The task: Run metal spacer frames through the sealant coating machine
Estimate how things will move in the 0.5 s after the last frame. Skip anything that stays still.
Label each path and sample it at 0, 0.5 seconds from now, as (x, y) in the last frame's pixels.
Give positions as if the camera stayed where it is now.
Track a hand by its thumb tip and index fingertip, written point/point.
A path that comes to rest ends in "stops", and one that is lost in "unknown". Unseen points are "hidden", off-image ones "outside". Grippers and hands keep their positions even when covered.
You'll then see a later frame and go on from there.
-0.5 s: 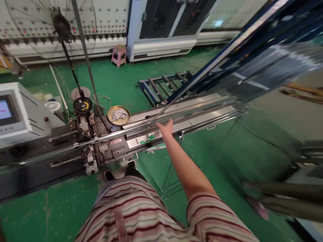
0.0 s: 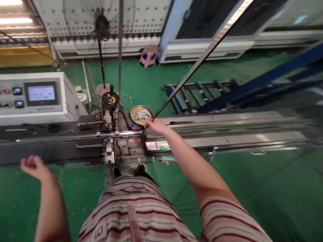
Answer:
rectangular metal spacer frame: (182, 84) (111, 87)
right hand: (144, 120)/(144, 126) (99, 134)/(98, 136)

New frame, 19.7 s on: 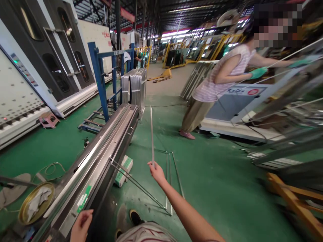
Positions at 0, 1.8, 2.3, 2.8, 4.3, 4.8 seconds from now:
rectangular metal spacer frame: (152, 138) (121, 120) (106, 134) (99, 140) (33, 227) (75, 161)
right hand: (149, 164)/(148, 164) (98, 173)/(101, 169) (99, 147)/(100, 146) (107, 134)/(111, 129) (32, 234)/(41, 219) (68, 163)/(79, 154)

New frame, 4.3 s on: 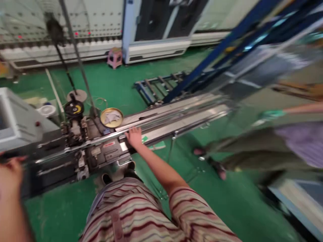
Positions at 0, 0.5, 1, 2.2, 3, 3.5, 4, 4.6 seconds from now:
rectangular metal spacer frame: (126, 130) (180, 107) (164, 99) hidden (190, 111) (207, 111) (168, 120) (115, 138)
right hand: (127, 134)/(130, 129) (176, 105)/(187, 104) (144, 118)/(142, 123) unknown

